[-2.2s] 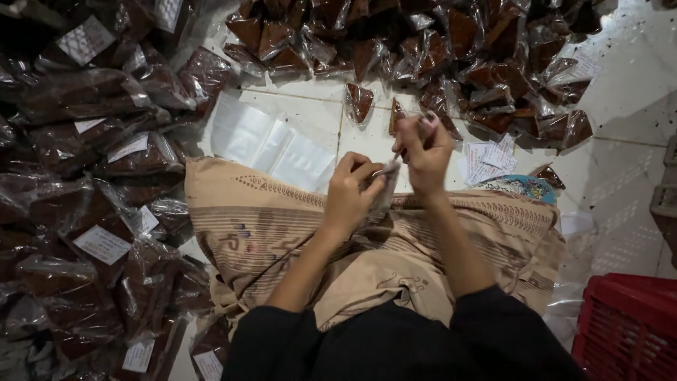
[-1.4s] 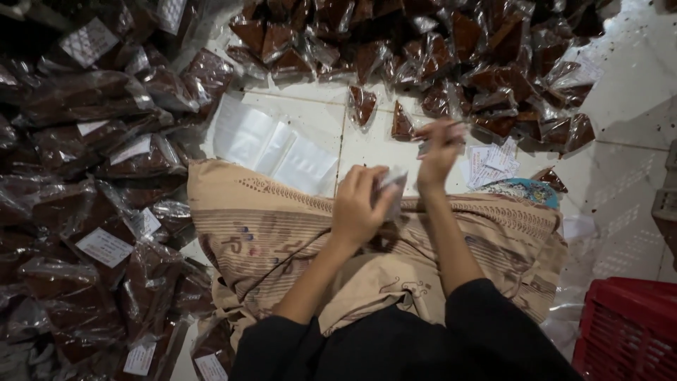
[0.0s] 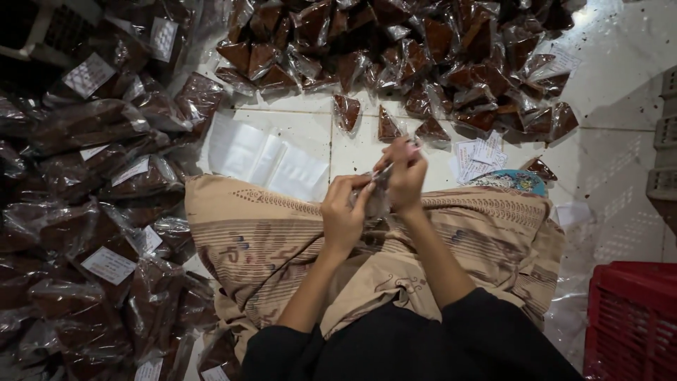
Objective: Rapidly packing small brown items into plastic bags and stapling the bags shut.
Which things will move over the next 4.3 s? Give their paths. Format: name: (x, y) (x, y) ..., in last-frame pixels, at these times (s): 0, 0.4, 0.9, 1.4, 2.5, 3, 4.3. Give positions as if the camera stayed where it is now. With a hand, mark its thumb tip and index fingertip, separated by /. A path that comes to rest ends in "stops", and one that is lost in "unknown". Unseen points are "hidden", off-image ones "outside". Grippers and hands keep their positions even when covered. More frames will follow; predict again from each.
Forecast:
pink and metal stapler: (400, 161) (405, 158) (393, 187) (397, 185) (378, 204) (367, 187) (370, 210)
clear bag of brown pieces: (376, 197) (379, 208) (368, 218) (363, 225) (373, 203) stops
left hand: (372, 185)/(370, 182) (386, 198)/(376, 189) (368, 205)/(359, 201) (392, 277)/(377, 262) (358, 215)/(354, 195) (372, 185)/(377, 189) (367, 204)/(374, 233)
right hand: (401, 139)/(381, 157) (432, 128)/(407, 149) (402, 163)/(393, 178) (408, 161)/(393, 174) (382, 221)/(383, 223) (563, 190)/(569, 194) (538, 215)/(538, 211)

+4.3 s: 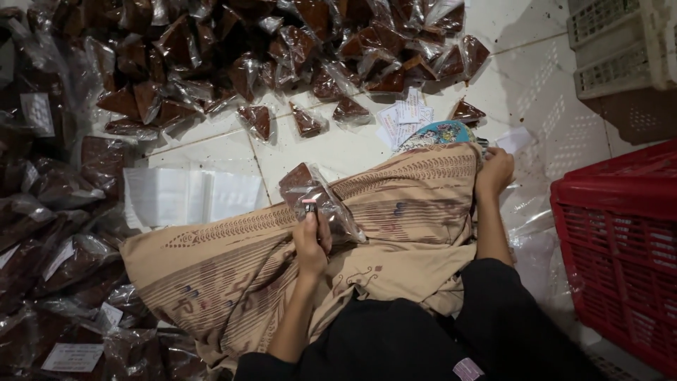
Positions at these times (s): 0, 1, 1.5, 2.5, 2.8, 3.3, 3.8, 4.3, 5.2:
pink and metal stapler: (310, 215) (315, 206) (318, 216) (347, 254) (353, 263) (346, 236) (362, 221) (392, 218) (415, 198)
clear bag of brown pieces: (320, 203) (320, 203) (320, 203) (320, 203) (320, 203) (320, 203) (320, 203) (318, 212) (309, 224)
left hand: (304, 211)/(323, 235) (334, 232)/(305, 198) (331, 241)/(274, 188) (328, 245)/(312, 220) (334, 258)/(327, 225) (311, 235)/(330, 223) (334, 235)/(350, 216) (305, 238)/(321, 194) (343, 254)/(299, 217)
right hand: (487, 156)/(487, 152) (481, 150)/(494, 158) (477, 136)/(491, 127) (337, 260)/(334, 195) (331, 246)/(325, 207) (334, 261)/(328, 223) (346, 248)/(344, 215) (400, 221)/(373, 216) (391, 227)/(405, 204)

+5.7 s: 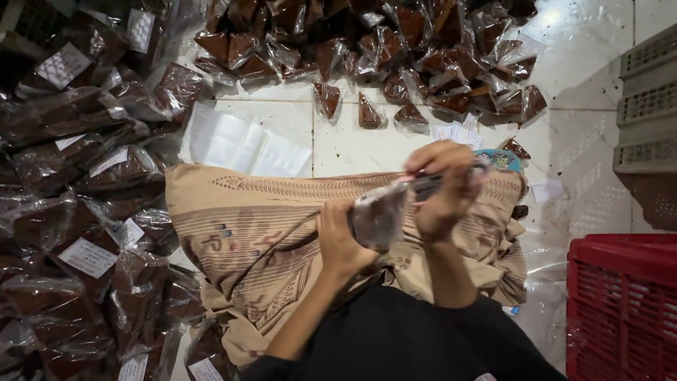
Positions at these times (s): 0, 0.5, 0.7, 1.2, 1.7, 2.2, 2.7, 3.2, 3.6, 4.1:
pink and metal stapler: (444, 180) (428, 186) (437, 141) (396, 147) (420, 143) stops
clear bag of brown pieces: (379, 216) (377, 218) (295, 201) hidden hidden hidden hidden hidden hidden hidden
left hand: (387, 240)/(357, 204) (378, 240)/(363, 205) (274, 193)/(277, 188) (281, 149)/(267, 128) (309, 161)/(288, 142) (302, 160)/(283, 137) (288, 148)/(290, 157) (307, 168)/(296, 165) (305, 167)/(298, 162) (302, 158)/(299, 159)
right hand: (470, 165)/(432, 172) (467, 188)/(410, 193) (470, 117)/(428, 129) (387, 149)/(408, 146) (184, 50)/(180, 43) (345, 79)/(343, 81) (340, 132)/(360, 114) (314, 140)/(315, 118) (304, 141)/(300, 137) (352, 152)/(355, 132)

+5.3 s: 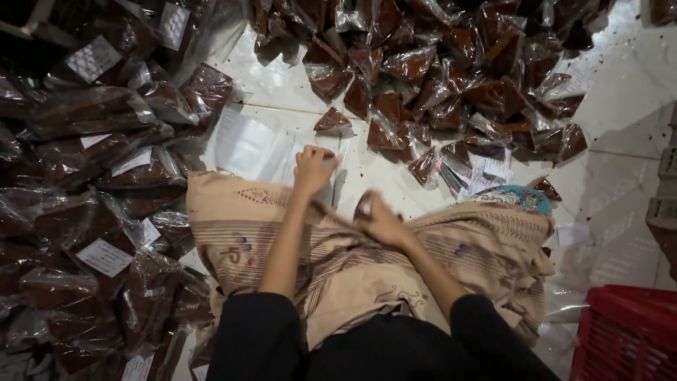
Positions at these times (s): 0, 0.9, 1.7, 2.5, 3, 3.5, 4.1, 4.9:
clear plastic bag: hidden hidden hidden hidden (312, 172) (331, 180) (339, 192) (365, 173)
wrapped brown triangular piece: (365, 206) (403, 175) (436, 190) (371, 168) (380, 186) (366, 171) (342, 175) (335, 169)
wrapped brown triangular piece: (332, 121) (332, 121) (332, 121) (332, 121) (332, 121) (332, 121) (332, 121) (358, 142)
left hand: (339, 161)/(331, 157) (357, 179)/(346, 174) (396, 204)/(399, 195) (322, 205)/(319, 206) (334, 188)/(328, 187) (338, 184)/(325, 179) (338, 185)/(338, 185) (362, 160)/(362, 133)
right hand: (353, 225)/(362, 197) (379, 184)/(410, 161) (433, 182)/(447, 179) (339, 181)/(366, 154) (362, 197)/(384, 177) (358, 182)/(371, 151) (343, 177)/(346, 170) (369, 152)/(372, 142)

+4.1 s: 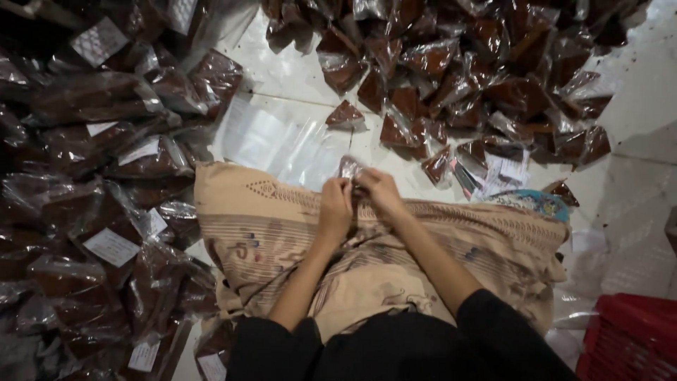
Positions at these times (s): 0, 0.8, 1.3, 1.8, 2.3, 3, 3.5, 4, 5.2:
clear plastic bag: (349, 190) (378, 171) (358, 177) (356, 174) (341, 163) (332, 166) (335, 145) (342, 156) (344, 141)
wrapped brown triangular piece: (352, 174) (346, 167) (341, 163) (343, 170) (336, 161) (326, 161) hidden hidden hidden
wrapped brown triangular piece: (345, 115) (371, 142) hidden hidden hidden hidden hidden hidden hidden
wrapped brown triangular piece: (397, 130) (400, 145) (401, 153) (386, 173) (377, 180) hidden hidden hidden hidden
wrapped brown triangular piece: hidden hidden (430, 137) (430, 137) (430, 137) (430, 137) (422, 140) (407, 107) hidden
left hand: (348, 184)/(348, 184) (374, 158)/(375, 131) (378, 215)/(390, 189) (379, 188)/(378, 178) (355, 178)/(349, 152) (346, 178)/(350, 159) (331, 177)/(334, 178) (358, 182)/(364, 158) (365, 179)/(363, 177)
right hand: (353, 176)/(356, 169) (382, 152)/(385, 141) (404, 170)/(404, 140) (375, 182)/(385, 162) (374, 193)/(376, 170) (364, 185)/(360, 177) (403, 157)/(418, 139) (400, 117)/(394, 115) (366, 166)/(364, 165)

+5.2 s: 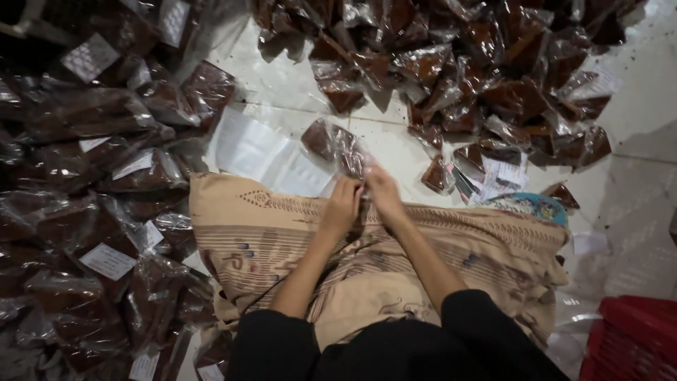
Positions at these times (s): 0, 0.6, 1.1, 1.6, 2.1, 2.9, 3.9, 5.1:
clear plastic bag: (338, 150) (326, 147) (329, 152) (329, 152) (330, 151) (326, 151) (330, 137) (346, 159)
wrapped brown triangular piece: (427, 135) (427, 134) (395, 181) (419, 165) (404, 164) (373, 174) hidden hidden
wrapped brown triangular piece: hidden hidden (348, 122) (370, 142) hidden hidden hidden hidden
left hand: (361, 187)/(359, 185) (356, 144)/(354, 134) (348, 122)/(350, 103) (344, 148)/(350, 155) (388, 200)/(361, 164) (361, 186)/(371, 175) (361, 191)/(355, 176) (382, 167)/(361, 139)
right hand: (362, 174)/(360, 172) (421, 134)/(439, 126) (402, 175)/(403, 157) (411, 168)/(415, 154) (391, 176)/(403, 150) (376, 181)/(368, 172) (389, 182)/(395, 169) (508, 168)/(508, 173)

